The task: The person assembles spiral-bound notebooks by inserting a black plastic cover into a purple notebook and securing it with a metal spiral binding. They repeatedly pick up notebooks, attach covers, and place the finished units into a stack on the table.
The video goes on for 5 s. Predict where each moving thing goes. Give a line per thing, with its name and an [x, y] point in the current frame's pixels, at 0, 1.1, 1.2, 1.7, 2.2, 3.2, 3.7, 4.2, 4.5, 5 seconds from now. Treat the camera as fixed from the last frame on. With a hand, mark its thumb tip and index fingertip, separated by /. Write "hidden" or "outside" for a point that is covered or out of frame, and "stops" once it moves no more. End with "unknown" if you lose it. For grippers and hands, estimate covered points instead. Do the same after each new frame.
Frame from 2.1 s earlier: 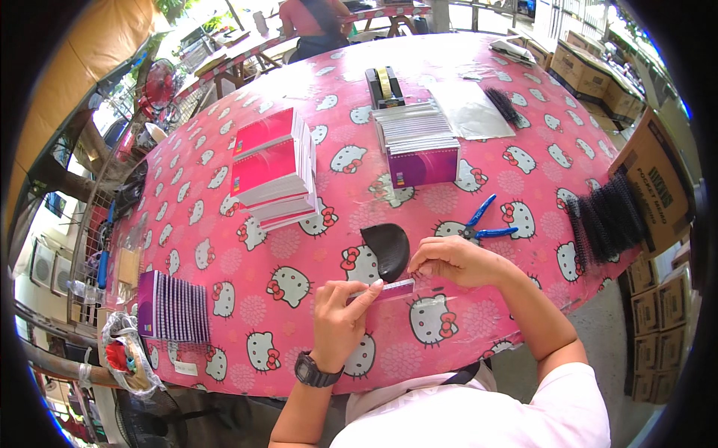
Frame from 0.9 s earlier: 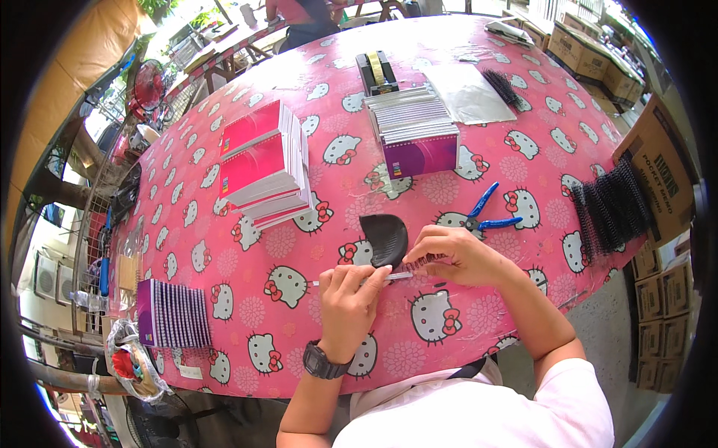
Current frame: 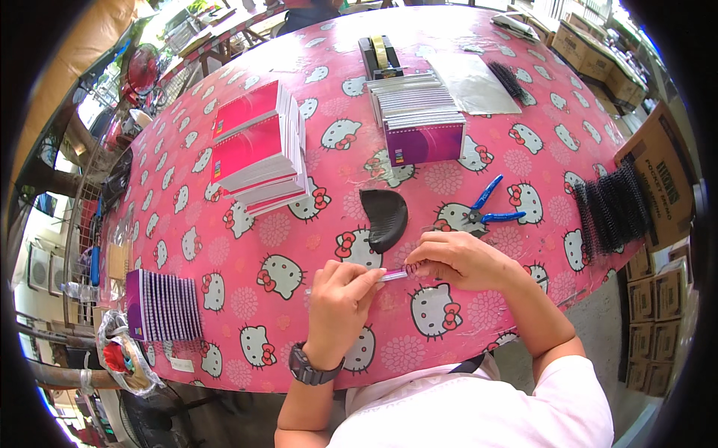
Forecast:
purple pocket notebook: [365, 281] [349, 270] [349, 266] [354, 268] [363, 277] [368, 275] [384, 276] [382, 277] [388, 277] [395, 277]
black spiral coil: [420, 268] [438, 261] [437, 266] [434, 285] [444, 292] [438, 267] [442, 275] [420, 284] [421, 279] [417, 279]
black rubber pad: [385, 217] [385, 217] [385, 217] [388, 220] [418, 269] [402, 248] [398, 256] stops
left hand: [377, 285]/[380, 269] [401, 274]/[397, 263] [403, 273]/[397, 262] [405, 280]/[396, 268] [379, 283]/[368, 273] [364, 281]/[349, 270] [372, 279]/[362, 267] [358, 280]/[348, 264] [361, 279]/[356, 265] [361, 280]/[360, 263]
right hand: [421, 272]/[413, 263] [408, 249]/[385, 212] [403, 244]/[377, 203] [396, 249]/[371, 212] [436, 271]/[399, 264] [414, 257]/[392, 249] [407, 261]/[389, 252] [401, 269]/[390, 253] [402, 269]/[390, 250] [394, 274]/[386, 256]

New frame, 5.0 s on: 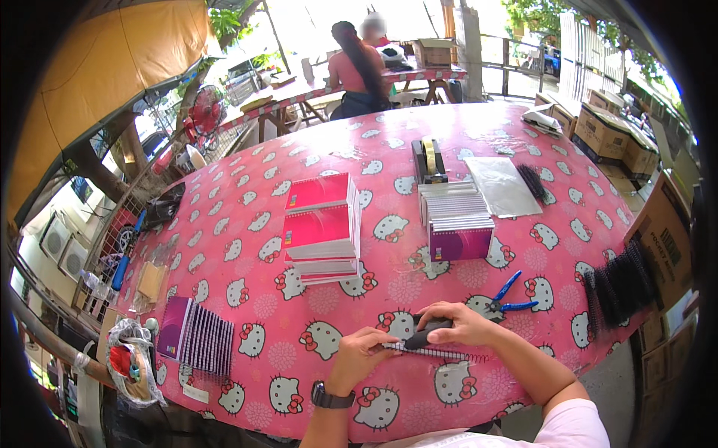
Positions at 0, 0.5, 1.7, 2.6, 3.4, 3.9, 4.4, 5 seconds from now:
purple pocket notebook: [424, 352] [430, 352] [431, 361] [390, 364] [181, 318] [183, 321] [173, 325] [173, 325]
black spiral coil: [442, 354] [434, 344] [425, 344] [384, 336] [206, 313] [200, 328] hidden hidden
black rubber pad: [426, 334] [442, 305] [451, 294] stops
purple pocket notebook: [461, 244] [461, 244] [461, 244] [461, 244] [461, 244] [461, 244] [461, 244] [445, 244]
left hand: [394, 351]/[396, 337] [394, 349]/[394, 337] [426, 346]/[422, 334] [382, 342]/[374, 335] [187, 349]/[181, 339] [151, 339]/[168, 325] [169, 362]/[156, 354] [396, 297]/[389, 281]
right hand: [426, 346]/[419, 333] [432, 332]/[434, 300] [431, 349]/[429, 340] [384, 343]/[386, 334] [180, 271]/[190, 271] [189, 282]/[192, 287] [376, 295]/[367, 288] [465, 251]/[464, 243]

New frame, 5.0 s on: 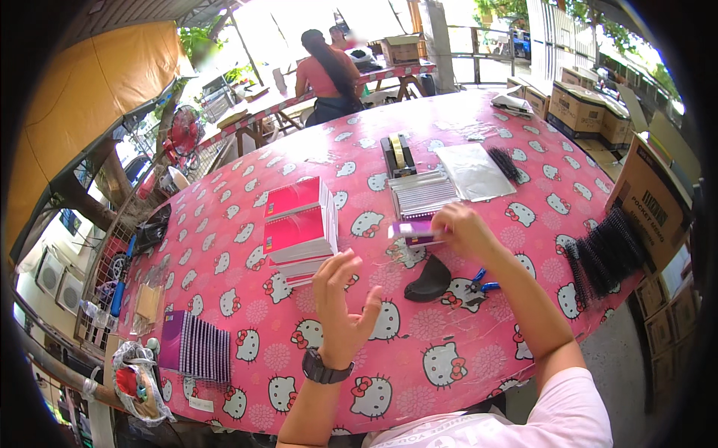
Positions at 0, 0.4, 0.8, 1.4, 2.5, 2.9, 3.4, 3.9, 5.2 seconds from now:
purple pocket notebook: [420, 232] [388, 332] [402, 330] [394, 322] [398, 319] [393, 322] [393, 324] [395, 326] [378, 331]
black spiral coil: hidden hidden hidden [577, 257] [424, 304] [435, 303] [429, 311] [428, 317] [445, 321]
left hand: [373, 285]/[363, 270] [370, 341]/[359, 326] [390, 340]/[403, 325] [381, 327]/[394, 316] [388, 325]/[401, 312] [389, 327]/[398, 315] [389, 329]/[400, 318] [390, 327]/[399, 316] [415, 332]/[410, 324]
right hand: [440, 236]/[437, 229] [408, 322]/[411, 318] [480, 268]/[479, 259] [575, 263]/[580, 259] [420, 304]/[415, 290] [430, 311]/[421, 304] [428, 310]/[420, 309] [425, 324]/[420, 312] [457, 283]/[462, 251]

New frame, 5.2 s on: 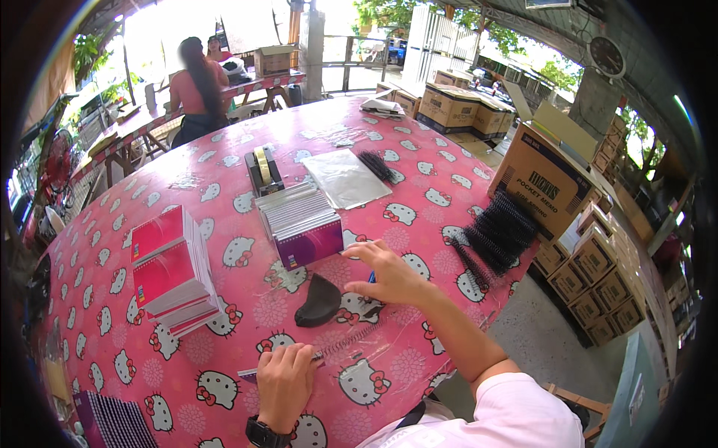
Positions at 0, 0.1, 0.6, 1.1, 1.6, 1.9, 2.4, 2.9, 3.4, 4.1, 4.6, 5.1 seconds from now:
black rubber pad: [319, 302] [319, 302] [317, 304] [326, 345] [326, 347] [321, 344] [323, 318] [319, 343] stops
purple pocket notebook: [280, 370] [281, 369] [283, 370] [289, 368] [287, 365] [284, 365] [286, 361] [287, 364] [293, 365] [301, 359] [315, 360] [322, 359]
black spiral coil: [347, 342] [357, 346] [358, 355] [363, 352] [363, 347] [367, 341] [357, 341] [355, 352] [341, 355] stops
left hand: [319, 361]/[311, 354] [320, 362]/[310, 357] [327, 368]/[315, 360] [308, 370]/[293, 363] [308, 364]/[291, 363] [307, 364]/[291, 361] [315, 361]/[307, 351] [303, 366]/[289, 359] [308, 367]/[281, 331] [284, 363]/[267, 343] [287, 366]/[279, 355] [289, 362]/[283, 350]
right hand: [347, 300]/[345, 266] [347, 310]/[342, 270] [321, 332]/[313, 292] [347, 335]/[317, 345] [338, 346]/[315, 341] [341, 343]/[317, 344] [331, 325]/[315, 315] [336, 348]/[316, 341] [325, 347]/[312, 338] [330, 340]/[313, 339] [323, 347]/[310, 339] [322, 347]/[309, 339]

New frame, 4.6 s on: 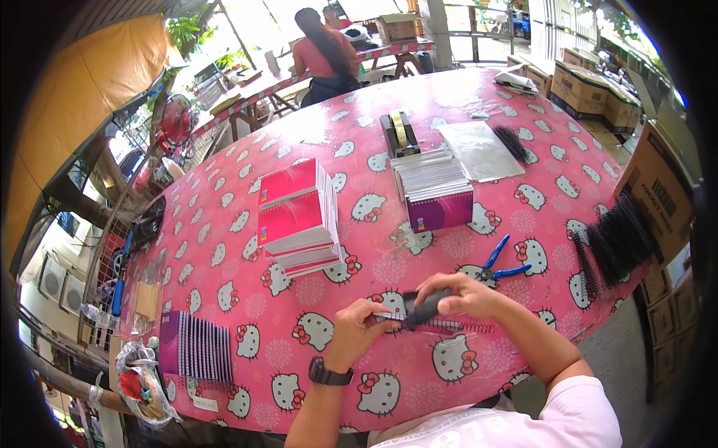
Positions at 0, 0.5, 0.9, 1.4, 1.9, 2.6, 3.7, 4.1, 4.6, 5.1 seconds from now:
black rubber pad: [424, 308] [425, 308] [431, 284] [435, 275] stops
purple pocket notebook: [417, 324] [424, 324] [427, 320] [410, 324] [403, 331] [362, 347] [368, 420] [375, 429] [348, 379] [128, 388]
black spiral coil: [449, 325] [445, 325] [430, 313] [414, 309] [406, 321] [366, 330] [315, 386] [326, 387] [309, 334] [130, 369]
left hand: [389, 323]/[385, 311] [392, 320]/[390, 307] [388, 315]/[389, 303] [393, 316]/[392, 306] [395, 327]/[395, 320] [366, 334]/[360, 329] [294, 407]/[288, 394] [318, 407]/[306, 388] [289, 370]/[283, 351] [145, 394]/[137, 384]
right hand: [430, 313]/[420, 302] [429, 312]/[418, 302] [428, 302]/[425, 268] [407, 317]/[406, 303] [404, 335]/[410, 316] [371, 343]/[372, 323] [354, 379]/[341, 363] [362, 376]/[343, 359] [360, 336]/[354, 310] [226, 297]/[223, 289]

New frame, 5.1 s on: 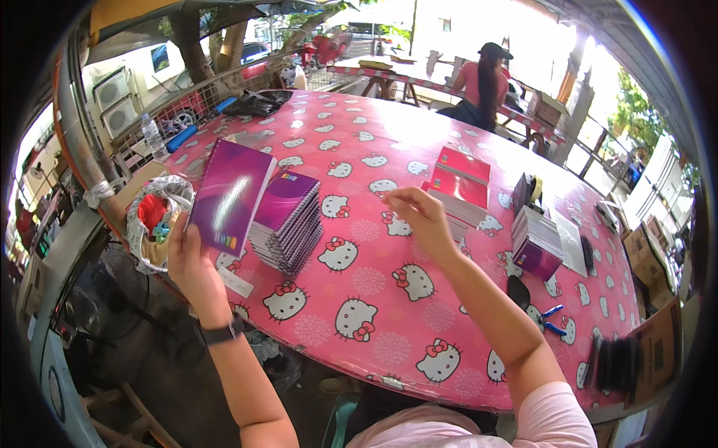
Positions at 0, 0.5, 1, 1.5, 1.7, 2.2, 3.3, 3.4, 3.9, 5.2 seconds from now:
purple pocket notebook: [231, 197] [276, 195] [276, 198] [268, 197] [294, 193] stops
left hand: [196, 227]/[190, 211] [227, 199]/[236, 194] [225, 201]/[238, 193] [218, 206]/[225, 196] [209, 214]/[206, 198] [283, 254]/[285, 249] [479, 287]/[483, 273] [479, 288]/[482, 274] [498, 254]/[494, 241] [517, 261]/[515, 262]
right hand: [389, 202]/[385, 195] [293, 168]/[295, 172] [297, 171]/[295, 176] [289, 172]/[288, 175] [338, 201]/[341, 188] [531, 254]/[535, 240] [539, 263]/[549, 258] [537, 264]/[544, 260] [547, 270]/[550, 265] [524, 265]/[524, 266]

